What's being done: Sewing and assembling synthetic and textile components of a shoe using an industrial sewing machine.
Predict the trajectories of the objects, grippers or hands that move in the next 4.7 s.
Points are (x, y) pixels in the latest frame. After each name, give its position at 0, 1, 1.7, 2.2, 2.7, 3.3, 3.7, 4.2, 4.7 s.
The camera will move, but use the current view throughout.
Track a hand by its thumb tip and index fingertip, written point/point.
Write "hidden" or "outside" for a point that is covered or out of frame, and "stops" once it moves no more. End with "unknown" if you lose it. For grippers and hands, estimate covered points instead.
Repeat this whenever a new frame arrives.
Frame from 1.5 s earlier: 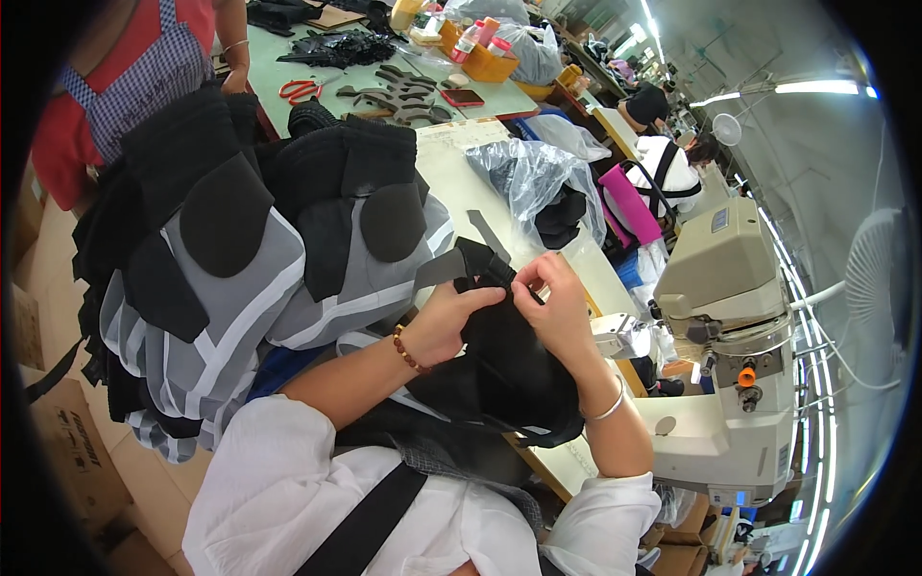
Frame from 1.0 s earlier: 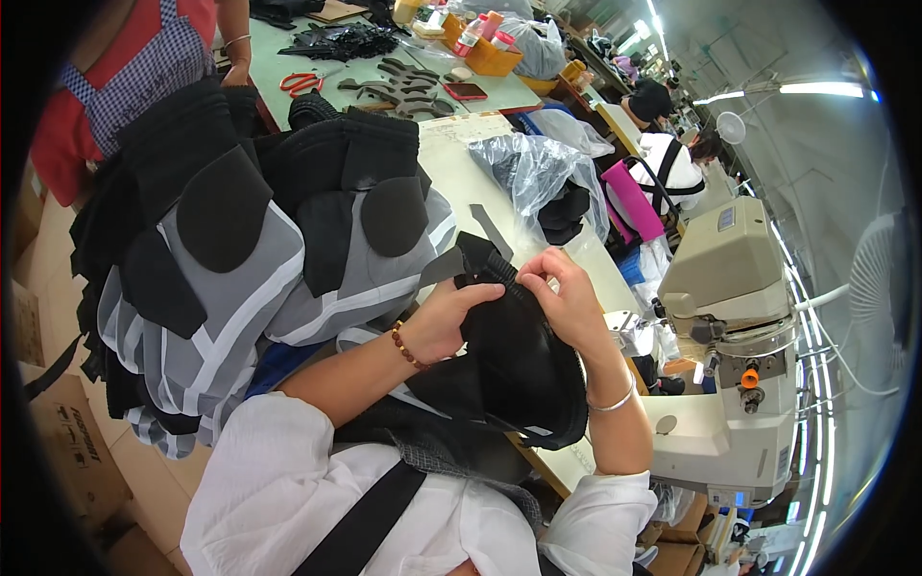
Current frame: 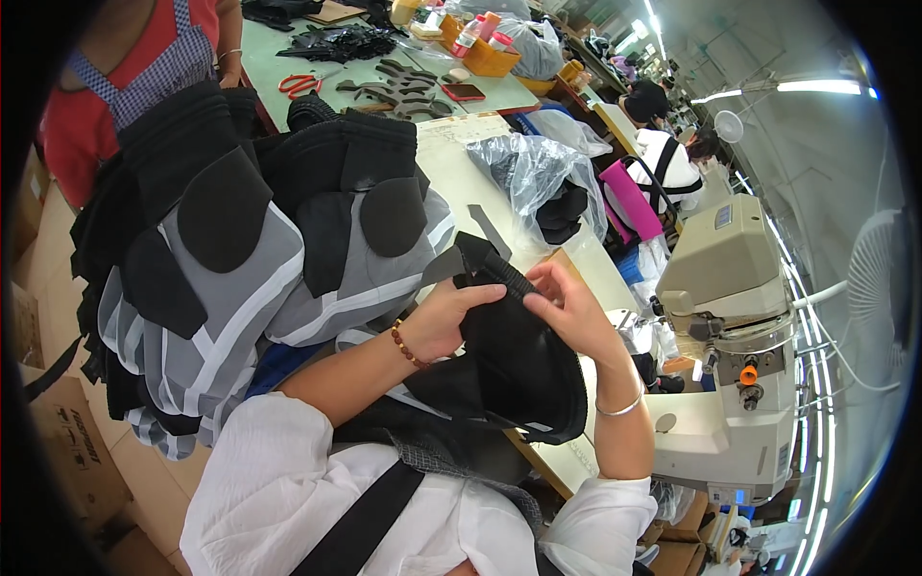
black and grey shoe upper: (501, 357) (488, 403) (518, 395) (523, 390) (530, 380) (517, 376) (517, 365) (519, 377) (511, 373)
long black and grey synthetic strip: (444, 265) (449, 287) (466, 289) (493, 289) (514, 290) (504, 282) (506, 271) (506, 289) (501, 281)
left hand: (501, 291)/(509, 279) (510, 336)/(499, 315) (514, 322)/(509, 309) (530, 308)/(538, 314) (552, 307)/(560, 313) (542, 297)/(542, 306) (543, 288)/(545, 301) (538, 304)/(545, 311) (538, 297)/(541, 305)
right hand: (529, 298)/(534, 282) (536, 367)/(534, 362) (558, 336)/(550, 320) (563, 331)/(559, 304) (573, 335)/(572, 311) (548, 323)/(551, 310) (553, 300)/(547, 300) (549, 315)/(544, 313) (545, 309)/(543, 308)

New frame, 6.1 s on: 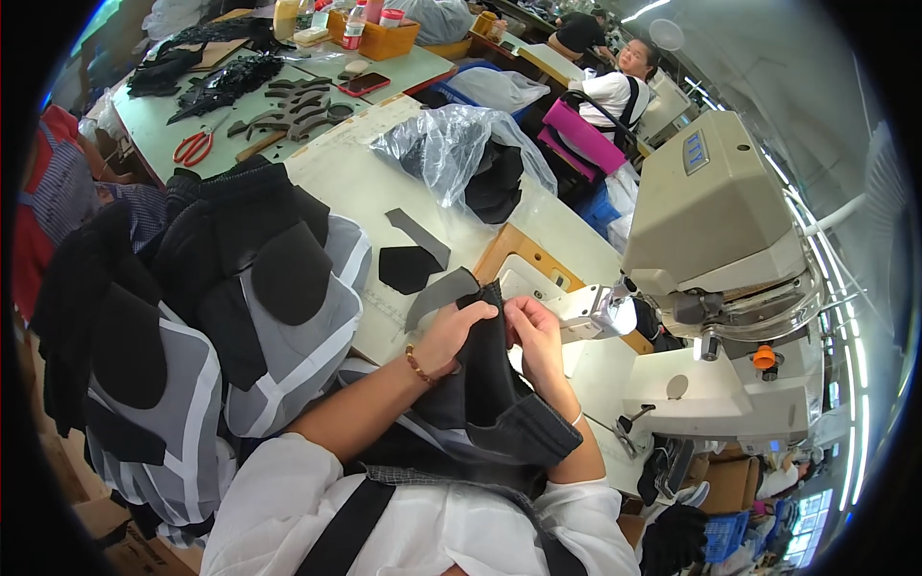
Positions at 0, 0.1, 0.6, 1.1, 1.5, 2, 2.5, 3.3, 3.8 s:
left hand: (491, 308)/(497, 314) (491, 309)/(498, 315) (482, 301)/(491, 305) (480, 299)/(489, 305) (489, 303)/(494, 309) (483, 296)/(490, 305) stops

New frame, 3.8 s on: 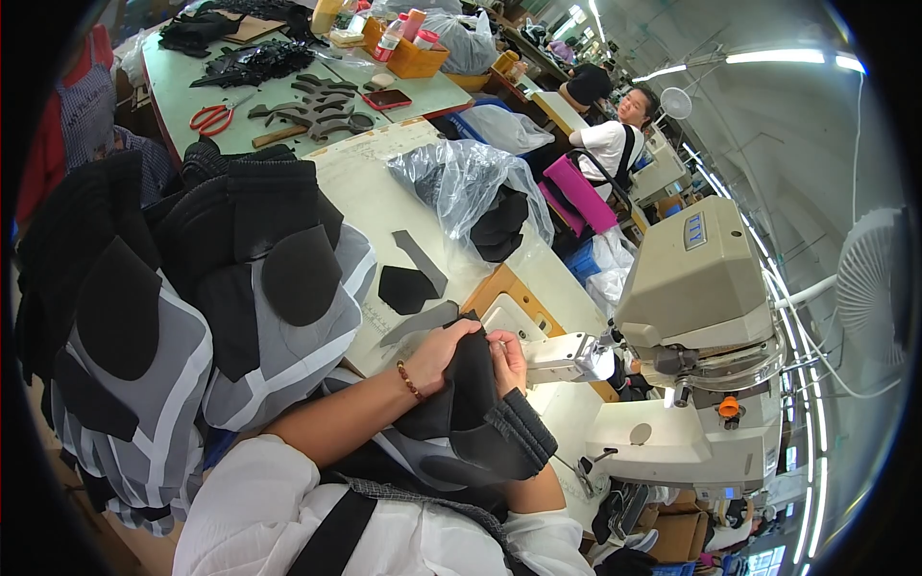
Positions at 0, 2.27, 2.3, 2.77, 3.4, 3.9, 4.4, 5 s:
black and grey shoe upper: (467, 418) (560, 326) (561, 328) (566, 334) (562, 332) (561, 331) (578, 302) (578, 302)
long black and grey synthetic strip: (429, 318) (473, 299) (473, 299) (474, 298) (473, 298) (475, 299) (468, 297) (522, 363)
left hand: (474, 323)/(480, 335) (499, 303)/(507, 319) (497, 303)/(506, 319) (498, 306)/(505, 323) (498, 306)/(506, 323) (504, 306)/(510, 323) (494, 304)/(507, 317) (533, 384)/(544, 368)
right hand: (492, 341)/(488, 336) (565, 320)/(561, 314) (562, 321)/(559, 314) (556, 324)/(553, 317) (557, 322)/(552, 318) (578, 321)/(574, 319) (606, 387)/(611, 377) (508, 399)/(538, 375)

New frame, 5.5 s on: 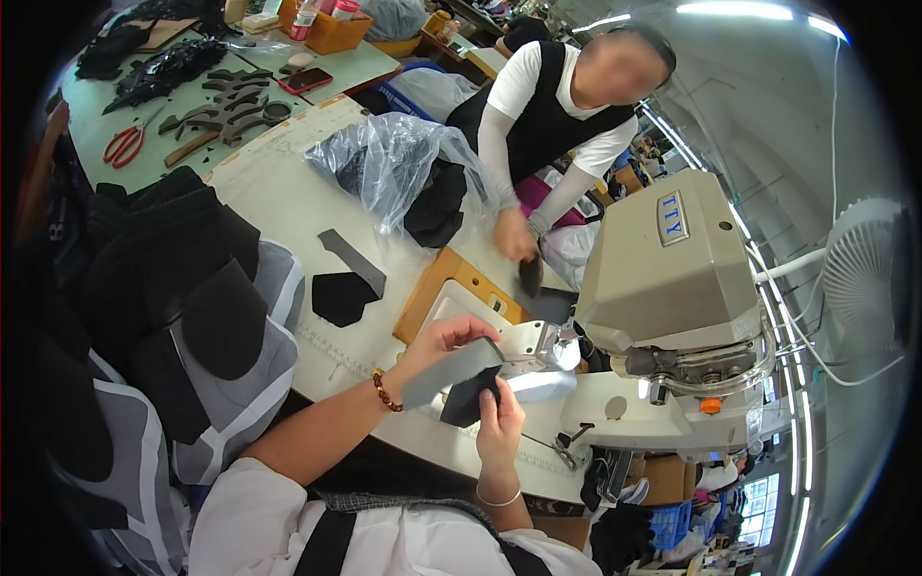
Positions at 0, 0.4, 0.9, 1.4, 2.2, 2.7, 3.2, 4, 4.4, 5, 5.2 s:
long black and grey synthetic strip: (467, 372) (488, 390) (459, 349) (459, 350) (447, 346) (463, 363) (470, 462) (367, 482) (190, 450) (360, 449) (456, 431)
black and grey shoe upper: (194, 328) (194, 328) (194, 328) (194, 328) (194, 328) (194, 328) (194, 328) (194, 328) (188, 326) (442, 436) (488, 440)
left hand: (488, 352)/(498, 345) (492, 369)/(495, 370) (473, 333)/(476, 341) (475, 332)/(472, 349) (455, 305)/(460, 321) (465, 326)/(464, 336) (479, 444)/(486, 421) (349, 474)/(342, 473) (168, 459)/(171, 405) (324, 423)/(353, 419) (452, 400)/(466, 413)
right hand: (485, 391)/(485, 377) (488, 395)/(493, 394) (438, 395)/(451, 395) (436, 396)/(448, 394) (455, 401)/(450, 402) (478, 405)/(472, 396) (474, 455)/(475, 455) (326, 381)/(321, 352) (221, 286)/(225, 260) (501, 464)/(510, 418) (523, 464)/(546, 437)

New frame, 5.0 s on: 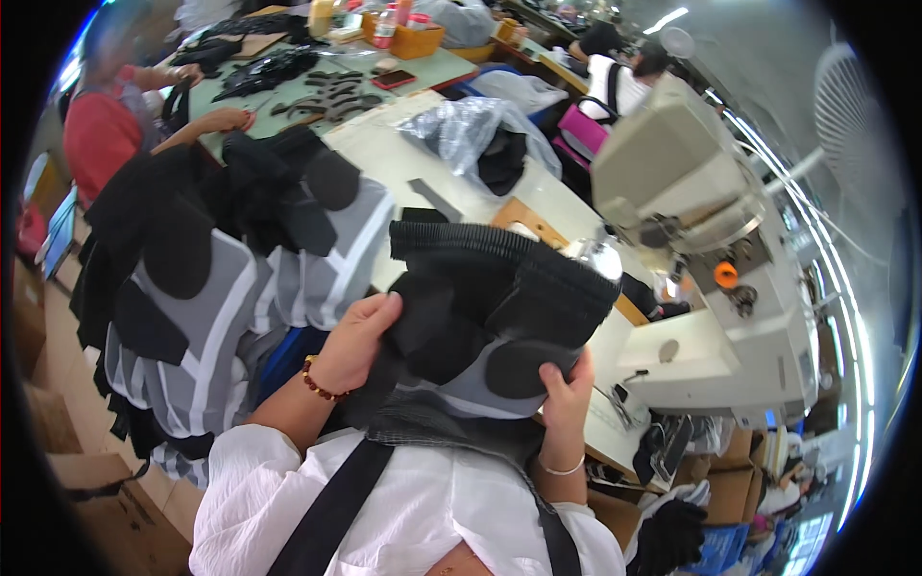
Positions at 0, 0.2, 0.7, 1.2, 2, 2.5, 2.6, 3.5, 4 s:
long black and grey synthetic strip: (418, 328) (503, 322) (557, 315) (527, 289) (548, 299) (556, 308) (566, 303) (563, 307) (554, 308)
black and grey shoe upper: (490, 324) (534, 346) (578, 349) (574, 338) stops
left hand: (392, 296)/(417, 303) (501, 289)/(514, 308) (566, 281)/(575, 299) (529, 264)/(527, 247) (521, 260)/(565, 254) (562, 288)/(586, 279) (563, 286)/(589, 277) (565, 280)/(576, 273) (549, 272)/(580, 268)
right hand: (541, 363)/(556, 328) (569, 388)/(595, 369) (611, 301)/(612, 275) (606, 286)/(602, 273) (608, 300)/(590, 277) (605, 292)/(588, 281) (594, 297)/(583, 287) (601, 306)/(596, 280) (602, 297)/(599, 278)

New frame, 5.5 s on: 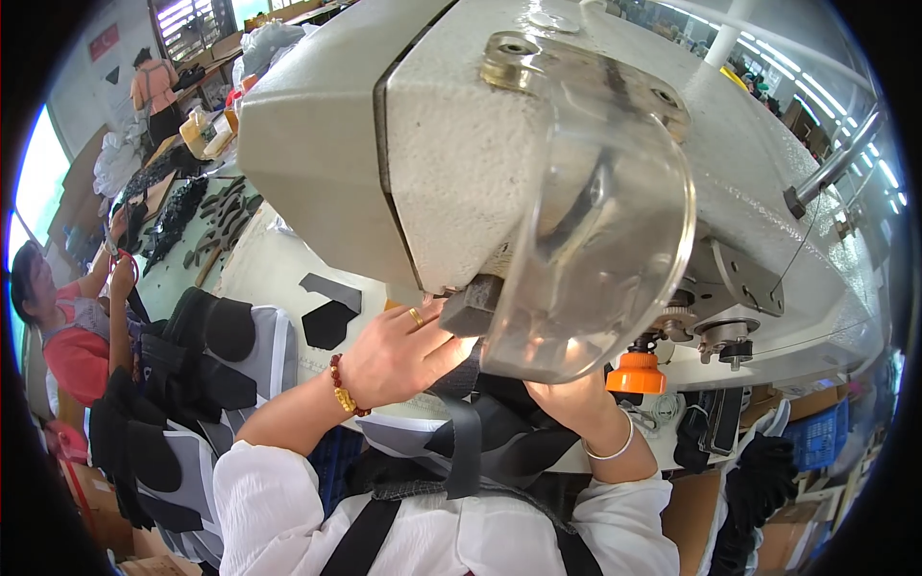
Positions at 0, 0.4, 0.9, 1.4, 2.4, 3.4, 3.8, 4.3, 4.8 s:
long black and grey synthetic strip: (461, 396) (462, 396) (464, 398) (462, 395) (429, 372) (458, 376) (475, 368) (482, 359) (488, 359)
black and grey shoe upper: (497, 418) (496, 418) (497, 420) (494, 418) (490, 410) (491, 408) (475, 410) (462, 406) (463, 402)
left hand: (449, 348)/(467, 337) (452, 344)/(469, 329) (442, 344)/(465, 326) (451, 343)/(464, 322) (440, 343)/(446, 322) (442, 337)/(457, 329) (454, 329)/(473, 320) (465, 320)/(481, 307) (470, 328)/(481, 315)
right hand: (516, 368)/(525, 362) (519, 364)/(524, 355) (517, 362)/(525, 351) (517, 341)/(521, 339) (521, 350)/(531, 325) (522, 338)/(547, 300) (547, 312)/(548, 301) (519, 345)/(508, 308) (520, 367)/(511, 303)

